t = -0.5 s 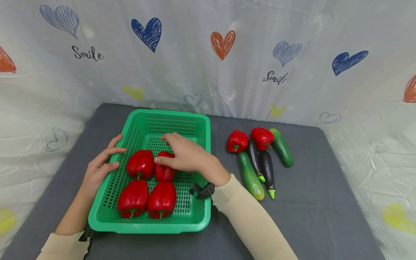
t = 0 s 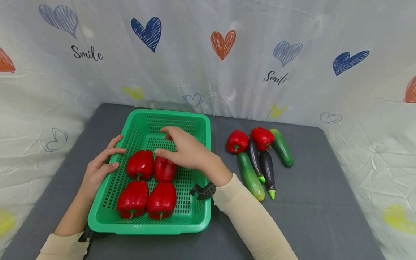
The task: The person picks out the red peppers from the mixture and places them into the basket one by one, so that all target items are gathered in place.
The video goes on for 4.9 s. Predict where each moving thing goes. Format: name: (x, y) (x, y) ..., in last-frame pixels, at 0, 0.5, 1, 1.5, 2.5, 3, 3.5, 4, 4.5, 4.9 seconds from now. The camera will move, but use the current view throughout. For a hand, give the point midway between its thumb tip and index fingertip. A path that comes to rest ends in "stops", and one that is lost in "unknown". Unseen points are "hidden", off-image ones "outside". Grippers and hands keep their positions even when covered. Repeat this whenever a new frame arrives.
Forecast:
right hand: (157, 142) (163, 137) (173, 135) (188, 134) (225, 132) (233, 135) (234, 136) (232, 138) stops

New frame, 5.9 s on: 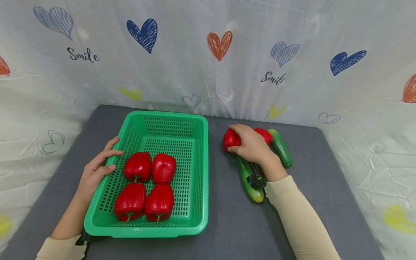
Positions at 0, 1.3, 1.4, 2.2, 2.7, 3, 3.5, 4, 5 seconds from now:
red bell pepper: (233, 140) (226, 131) (226, 130) (217, 125) (208, 122) (200, 122) (191, 120) (180, 121) (158, 123)
right hand: (227, 138) (220, 129) (219, 129) (208, 124) (199, 123) (191, 123) (182, 121) (171, 120) (150, 122)

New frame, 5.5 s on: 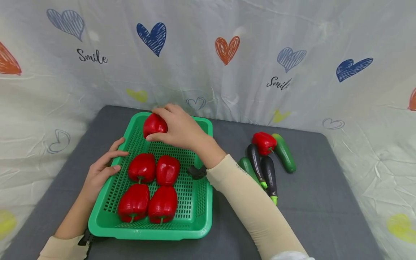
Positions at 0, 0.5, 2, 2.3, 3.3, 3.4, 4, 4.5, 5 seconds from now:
red bell pepper: (156, 127) (149, 131) (148, 143) (149, 144) stops
right hand: (148, 126) (142, 130) (141, 141) (141, 141) (142, 139) (142, 138) (142, 132) (152, 132) (154, 133)

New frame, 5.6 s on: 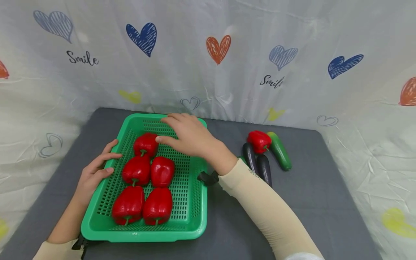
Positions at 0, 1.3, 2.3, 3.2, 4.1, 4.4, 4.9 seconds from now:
right hand: (158, 130) (201, 124) (245, 133) (254, 140) stops

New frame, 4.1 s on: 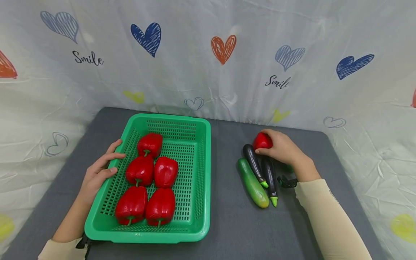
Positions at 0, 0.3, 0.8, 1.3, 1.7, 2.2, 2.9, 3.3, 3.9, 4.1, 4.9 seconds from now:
red bell pepper: (264, 143) (264, 143) (265, 141) (263, 138) (259, 136) (253, 134) (237, 129) (228, 128) (207, 126) (202, 126) (181, 129)
right hand: (258, 141) (258, 141) (260, 139) (257, 136) (252, 134) (246, 132) (230, 129) (220, 128) (198, 125) (192, 125) (172, 128)

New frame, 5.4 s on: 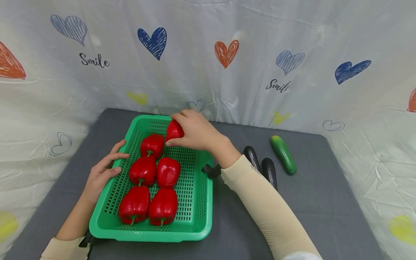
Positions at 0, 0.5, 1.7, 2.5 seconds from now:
red bell pepper: (177, 133) (172, 138) (172, 147) (173, 147)
right hand: (167, 131) (162, 136) (165, 144) (164, 142)

